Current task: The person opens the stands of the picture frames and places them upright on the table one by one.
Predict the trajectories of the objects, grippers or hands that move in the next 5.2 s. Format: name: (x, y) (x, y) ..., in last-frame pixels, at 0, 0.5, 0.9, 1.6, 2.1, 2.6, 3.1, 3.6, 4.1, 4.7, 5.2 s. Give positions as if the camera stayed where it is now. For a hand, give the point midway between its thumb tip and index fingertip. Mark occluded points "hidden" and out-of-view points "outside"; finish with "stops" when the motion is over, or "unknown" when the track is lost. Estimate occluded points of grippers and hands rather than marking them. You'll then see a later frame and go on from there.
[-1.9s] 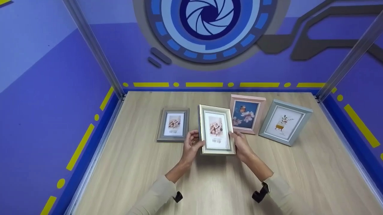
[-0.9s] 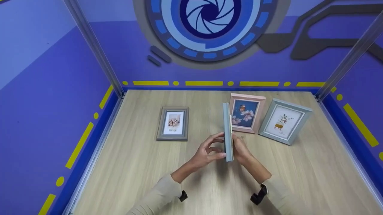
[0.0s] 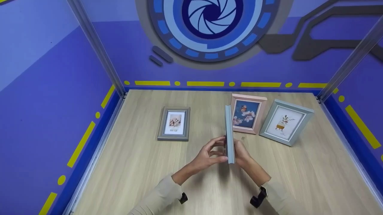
gold picture frame: (230, 134) (230, 134) (228, 134) (230, 133) (227, 136) (215, 137) (210, 136) (208, 126) (208, 118) (210, 113) (209, 113)
left hand: (228, 149) (226, 149) (221, 148) (216, 146) (216, 146) (207, 145) (197, 144) (195, 135) (195, 126) (197, 120) (197, 121)
right hand: (229, 141) (230, 141) (231, 140) (231, 144) (232, 143) (229, 140) (226, 136) (226, 127) (225, 120) stops

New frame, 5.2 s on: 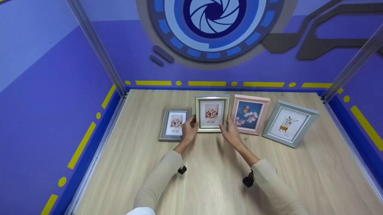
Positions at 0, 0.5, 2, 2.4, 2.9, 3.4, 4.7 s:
gray picture frame: (175, 124) (175, 124) (177, 127) (176, 133) (176, 135) (187, 134) (228, 140)
left hand: (199, 121) (182, 125) (166, 138) (165, 144) (165, 150) (176, 150) (218, 150)
right hand: (227, 121) (219, 138) (193, 137) (196, 137) (193, 137) (205, 137) (241, 146)

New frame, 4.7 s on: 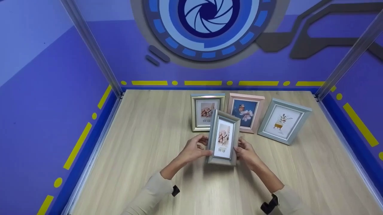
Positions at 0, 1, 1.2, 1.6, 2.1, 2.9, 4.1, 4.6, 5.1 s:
gray picture frame: (223, 138) (231, 136) (231, 137) (230, 139) (233, 140) (233, 139) (214, 141) (194, 142) (174, 133)
left hand: (214, 148) (228, 150) (229, 150) (229, 154) (222, 153) (215, 147) (202, 149) (182, 152) (164, 143)
right hand: (237, 144) (227, 147) stops

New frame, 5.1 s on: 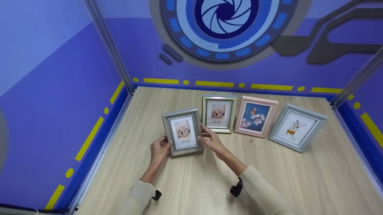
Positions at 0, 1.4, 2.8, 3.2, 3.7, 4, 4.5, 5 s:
gray picture frame: (183, 132) (182, 118) (182, 126) (195, 136) (216, 144) (223, 142) (236, 139) (242, 141)
left hand: (173, 142) (172, 127) (171, 134) (182, 143) (204, 149) (215, 148) (233, 154) (224, 150)
right hand: (202, 132) (199, 122) (195, 123) (209, 126) (231, 138) (237, 143) (235, 144) (238, 145)

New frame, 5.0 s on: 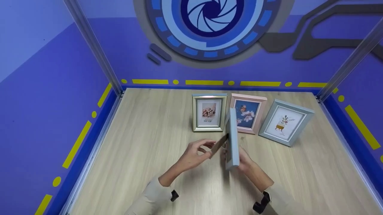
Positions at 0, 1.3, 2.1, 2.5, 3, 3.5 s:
gray picture frame: (233, 139) (206, 140) (178, 131) (172, 123) (173, 115) (173, 117)
left hand: (216, 148) (194, 150) (166, 140) (162, 132) (163, 124) (163, 125)
right hand: (229, 143) (224, 137) (197, 129) (191, 123) (189, 119) (190, 123)

